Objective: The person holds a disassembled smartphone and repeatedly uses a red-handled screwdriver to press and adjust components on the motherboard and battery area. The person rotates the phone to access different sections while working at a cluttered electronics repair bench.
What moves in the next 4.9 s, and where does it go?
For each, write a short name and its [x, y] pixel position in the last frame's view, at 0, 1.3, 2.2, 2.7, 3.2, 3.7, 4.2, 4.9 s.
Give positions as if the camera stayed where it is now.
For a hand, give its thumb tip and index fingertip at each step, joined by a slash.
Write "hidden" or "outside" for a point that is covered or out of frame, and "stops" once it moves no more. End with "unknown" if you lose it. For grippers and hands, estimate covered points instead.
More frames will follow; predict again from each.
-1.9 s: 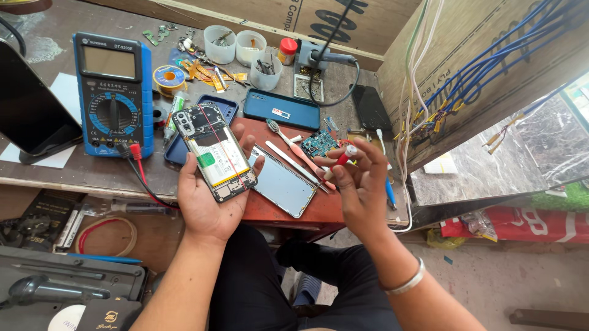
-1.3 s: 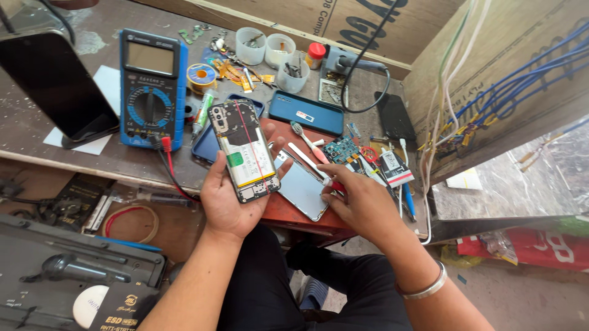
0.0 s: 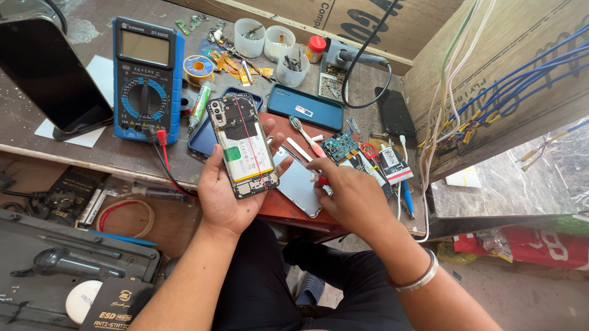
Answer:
red-handled screwdriver: [321, 182] [301, 176] [298, 181] [309, 152] [302, 155] [302, 155] [301, 155] [295, 159]
left hand: [218, 143]/[252, 117] [214, 143]/[248, 118] [214, 144]/[245, 121] [215, 142]/[250, 121] [215, 143]/[249, 121] [214, 143]/[249, 121] [215, 144]/[246, 120] [216, 146]/[240, 120]
right hand: [318, 191]/[313, 168] [282, 178]/[305, 165] [282, 182]/[303, 171] [307, 159]/[327, 113] [296, 162]/[328, 119] [296, 162]/[326, 119] [297, 162]/[325, 123] [288, 169]/[314, 132]

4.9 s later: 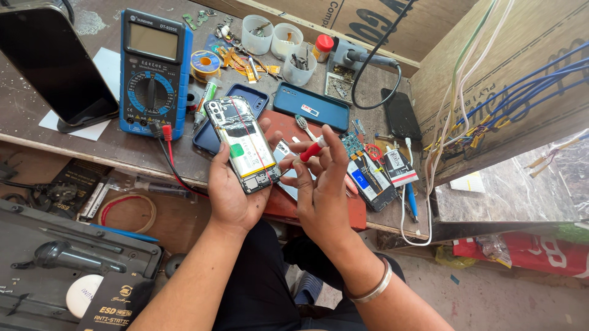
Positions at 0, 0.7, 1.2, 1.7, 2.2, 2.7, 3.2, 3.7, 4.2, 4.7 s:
disassembled smartphone with exposed battery: [242, 144] [244, 144] [244, 145] [245, 144] [246, 145] [245, 145] [245, 145] [245, 146] [230, 139] [227, 136]
red-handled screwdriver: [304, 157] [313, 155] [309, 154] [307, 156] [308, 160] [306, 161] [306, 164] [339, 147] [362, 150] [373, 156]
left hand: [224, 141]/[249, 116] [223, 140]/[251, 115] [223, 141]/[252, 116] [224, 141]/[253, 117] [224, 141]/[252, 118] [224, 141]/[253, 118] [224, 140]/[254, 118] [221, 139]/[253, 115] [199, 140]/[234, 109] [199, 137]/[227, 107]
right hand: [296, 167]/[325, 130] [308, 162]/[343, 125] [302, 164]/[332, 127] [301, 169]/[329, 140] [306, 170]/[329, 146] [305, 167]/[327, 143] [307, 168]/[327, 147] [354, 143]/[371, 124] [359, 152]/[394, 123] [365, 161]/[386, 128]

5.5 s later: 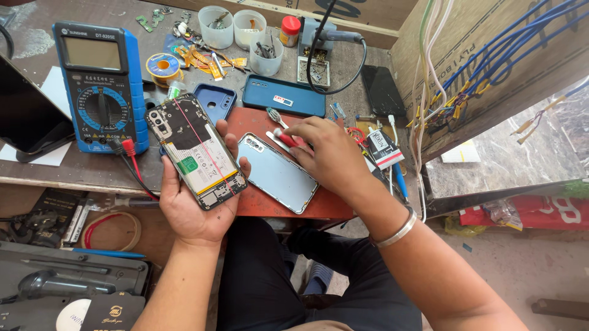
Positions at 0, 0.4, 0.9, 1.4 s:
disassembled smartphone with exposed battery: [197, 152] [195, 151] [184, 153] [175, 161]
light blue phone back cover: [277, 173] [277, 173] [270, 170] [286, 150]
left hand: [160, 155]/[197, 120] [159, 156]/[196, 120] [148, 159]/[186, 122] [135, 166]/[172, 126]
right hand: [293, 149]/[289, 133] [298, 219]/[301, 193] [311, 205]/[312, 201] [334, 158]/[335, 143]

